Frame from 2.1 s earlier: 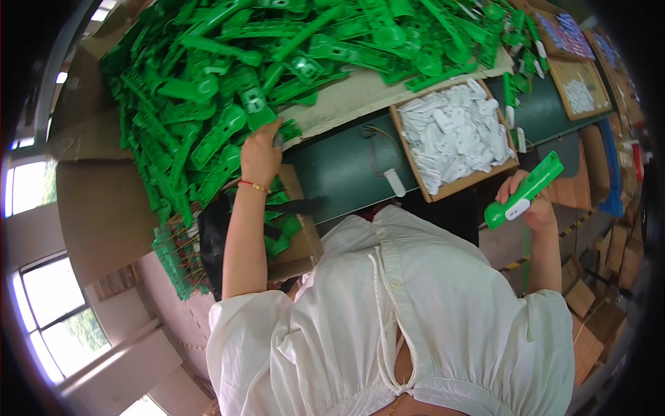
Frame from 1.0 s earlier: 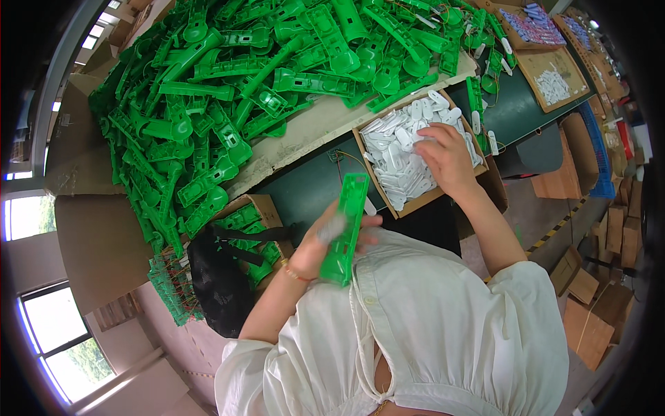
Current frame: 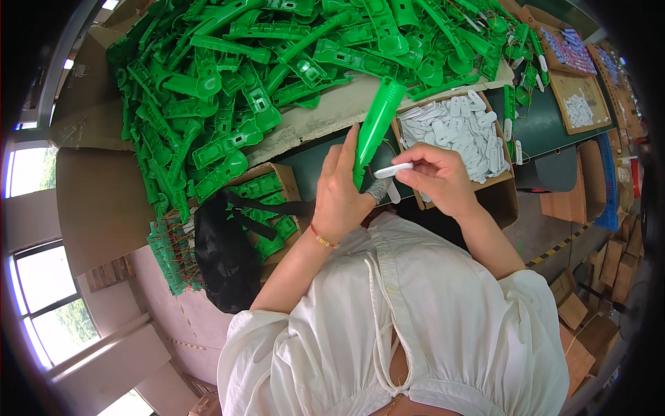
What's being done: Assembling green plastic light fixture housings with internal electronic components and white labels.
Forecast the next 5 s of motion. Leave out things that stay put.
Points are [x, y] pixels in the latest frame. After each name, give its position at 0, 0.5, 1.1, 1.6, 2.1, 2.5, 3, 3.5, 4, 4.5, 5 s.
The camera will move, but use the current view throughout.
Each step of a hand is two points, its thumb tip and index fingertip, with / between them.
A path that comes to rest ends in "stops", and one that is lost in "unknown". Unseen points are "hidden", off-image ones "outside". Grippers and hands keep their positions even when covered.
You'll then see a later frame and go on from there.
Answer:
green plastic housing: [375, 130] [373, 134] [396, 145] [353, 152] [347, 153] [342, 147] [340, 154] [341, 153] [334, 142] [283, 146] [294, 134]
white oval switch cover: [393, 170] [394, 167] hidden hidden hidden hidden [311, 164] [320, 169] [328, 173] [279, 167] [296, 171]
small wired circuit board with white tab: [369, 143] [369, 143] [369, 143] [369, 143] [369, 143] [369, 143] [369, 143] [369, 143] [369, 143] [369, 150] [347, 160]
left hand: [366, 184]/[354, 125] [379, 186]/[355, 132] [354, 174]/[360, 134] [318, 179]/[304, 156] [312, 181]/[308, 163] [302, 174]/[317, 154] [307, 169]/[319, 160] [304, 181]/[316, 152] [328, 172]/[308, 145] [307, 162]/[302, 149] [342, 162]/[325, 142]
right hand: [400, 174]/[398, 160] [396, 167]/[407, 137] [384, 173]/[388, 148] [370, 131]/[360, 121] [365, 139]/[363, 123] [405, 99]/[392, 82] [393, 109]/[367, 110] [373, 109]/[364, 110] [395, 94]/[374, 101] [381, 139]/[378, 135] [364, 165]/[362, 155]

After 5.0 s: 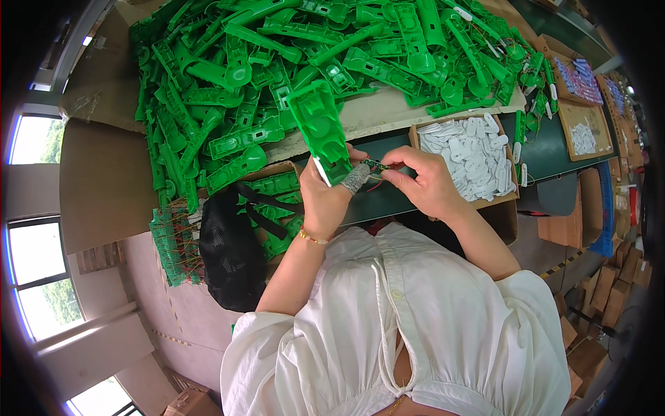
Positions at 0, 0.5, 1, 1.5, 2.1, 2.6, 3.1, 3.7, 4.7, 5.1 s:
green plastic housing: [323, 135] [314, 132] [349, 130] [364, 136] [360, 139] [374, 146] [376, 151] [380, 143] [478, 213] hidden
white oval switch cover: [321, 172] [322, 167] [343, 162] [352, 162] [352, 161] [363, 166] [367, 173] [377, 173] hidden hidden
small wired circuit board with white tab: [374, 166] [378, 162] [360, 170] [365, 173] [365, 173] [382, 179] [387, 186] [400, 180] hidden hidden
green plastic housing: [245, 138] [245, 138] [245, 138] [245, 138] [245, 138] [245, 138] [245, 138] [245, 138] [245, 138] [335, 159]
left hand: [367, 168]/[353, 146] [367, 164]/[350, 143] [335, 147]/[364, 139] [342, 157]/[369, 138] [348, 159]/[376, 151] [376, 175]/[384, 152] [383, 185]/[388, 163] [377, 165]/[402, 154] [277, 145]/[254, 119] [336, 147]/[330, 114]
right hand: [387, 174]/[386, 164] [385, 174]/[384, 154] [376, 183]/[371, 163] [377, 178]/[372, 162] [382, 183]/[374, 162] [390, 180]/[385, 151] [389, 191]/[385, 158] [402, 179]/[400, 148] [508, 209]/[510, 206] [508, 159]/[520, 150]

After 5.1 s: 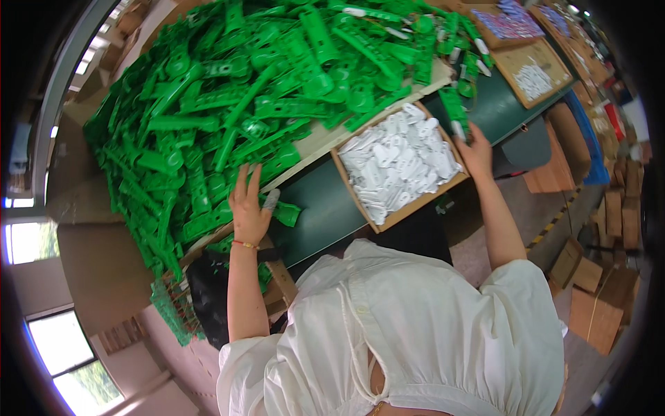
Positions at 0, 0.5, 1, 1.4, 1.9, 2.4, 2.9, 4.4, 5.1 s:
green housing with white switch and wires: [455, 114] [466, 200] hidden hidden hidden hidden hidden hidden hidden
green plastic housing: [268, 208] [263, 217] [273, 211] [261, 217] [297, 184] [267, 206] [199, 251] [192, 351] [195, 350]
white oval switch cover: hidden hidden hidden [392, 156] [326, 203] [306, 213] [260, 235] [214, 341] [212, 344]
bundle of wired circuit board panels: [175, 308] [175, 308] [175, 308] [175, 308] [175, 308] [175, 308] [175, 308] [184, 317] [171, 323]
left hand: [275, 191]/[259, 165] [291, 224]/[281, 213] [298, 216]/[260, 210] [292, 225]/[238, 209] [323, 223]/[320, 182] [332, 228]/[294, 183] [275, 239]/[240, 215] [212, 325]/[200, 327] [203, 331]/[200, 331]
right hand: [455, 136]/[467, 120] [462, 197]/[468, 199] [420, 154]/[415, 143] [390, 156]/[391, 147] [326, 204]/[327, 201] [306, 210]/[314, 209] [302, 211]/[307, 222] [185, 308]/[180, 326] [161, 292]/[139, 305]

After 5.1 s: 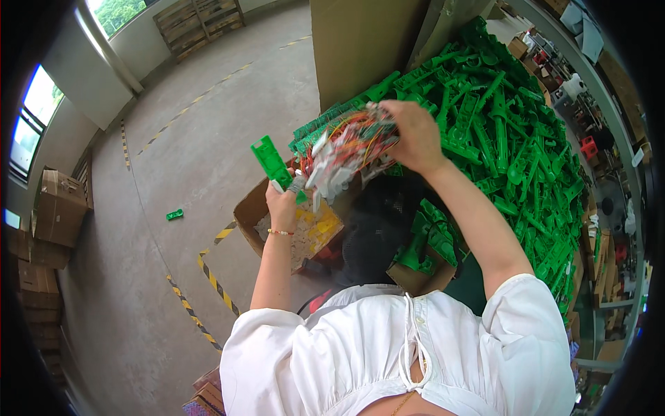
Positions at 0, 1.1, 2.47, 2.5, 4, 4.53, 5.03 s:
green plastic housing: [276, 168] [480, 203] [498, 250] [500, 251] [498, 262] [478, 252] [490, 240]
white oval switch cover: [276, 187] [468, 215] [484, 272] [483, 271] [486, 266] hidden hidden
bundle of wired circuit board panels: [348, 148] [512, 275] [534, 272] stops
strip of wired circuit boards: hidden hidden [508, 290] [506, 291] [505, 303] [490, 293] [511, 291]
small wired circuit board with white tab: hidden hidden hidden hidden [490, 277] [471, 265] [481, 252]
left hand: [298, 176]/[291, 168] [484, 230]/[481, 210] [498, 279]/[503, 257] [495, 279]/[501, 254] [497, 259]/[495, 261] [470, 261]/[476, 256] [489, 240]/[490, 242]
right hand: [387, 136]/[383, 102] [517, 273]/[535, 240] [502, 296]/[513, 291] [501, 295]/[512, 290] [495, 299]/[503, 287] [477, 285]/[485, 276] [500, 277]/[511, 267]

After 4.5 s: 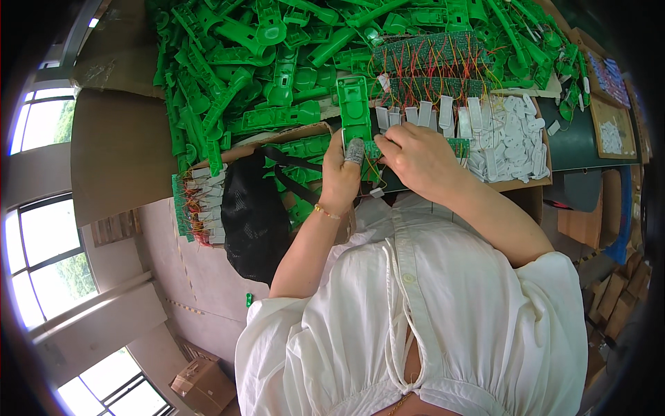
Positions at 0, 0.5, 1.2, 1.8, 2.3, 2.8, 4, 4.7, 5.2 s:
green plastic housing: [356, 125] [334, 113] [301, 78] [302, 91] [354, 97] [366, 118] [479, 198] [504, 206] hidden
white oval switch cover: hidden hidden [294, 100] [299, 125] [343, 126] [360, 146] [500, 207] hidden hidden
strip of wired circuit boards: [416, 149] [441, 116] [430, 102] [430, 103] [437, 103] stops
small wired circuit board with white tab: [359, 149] [340, 135] [310, 96] [317, 120] [359, 139] hidden hidden hidden hidden
green plastic housing: [277, 116] [277, 116] [277, 116] [277, 116] [277, 116] [277, 116] [277, 116] [253, 104] [376, 108]
left hand: [357, 144]/[361, 128] [325, 120]/[341, 110] [307, 88]/[315, 81] [259, 115]/[313, 87] [341, 135]/[365, 114] [366, 160]/[340, 141] [284, 138]/[267, 128] [250, 115]/[215, 117] [357, 131]/[387, 103]
right hand: [390, 158]/[385, 140] [409, 115]/[405, 92] [416, 109]/[407, 83] [421, 101]/[416, 75] [371, 153]/[372, 131] [428, 124]/[411, 95] [503, 211]/[473, 176] [511, 220]/[515, 202] [521, 132]/[513, 122]

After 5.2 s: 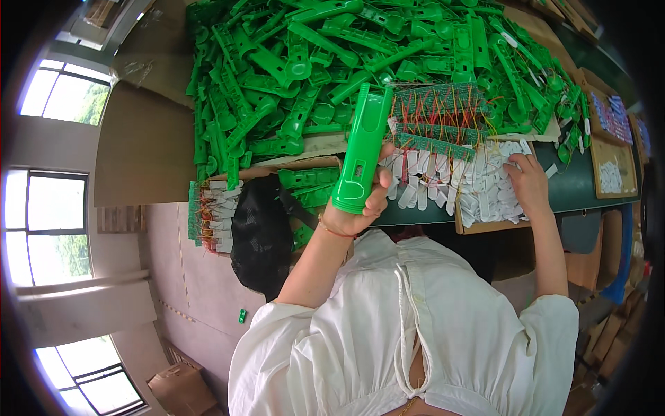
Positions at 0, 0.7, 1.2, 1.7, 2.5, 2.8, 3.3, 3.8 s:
strip of wired circuit boards: [435, 147] [435, 147] [435, 147] [435, 147] [431, 154] [425, 175] [420, 177] [399, 178]
green plastic housing: [363, 149] [369, 144] [390, 152] [395, 157] [364, 127] [381, 129] [351, 123] [357, 139]
white oval switch cover: hidden [440, 174] [407, 175] [394, 188] [360, 160] [368, 169] [350, 160] [348, 165]
left hand: [358, 166]/[387, 143] [365, 171]/[361, 137] [404, 201]/[389, 149] [395, 197]/[385, 157] [390, 166]/[382, 138] [400, 174]/[395, 144] [371, 155]/[369, 138] [340, 150]/[369, 145]
right hand: [515, 173]/[508, 164] [447, 177]/[446, 172] [411, 177]/[412, 177] [401, 186]/[407, 190] [447, 162]/[448, 158] [433, 176]/[438, 175] [418, 186]/[413, 167] [399, 187]/[391, 168]

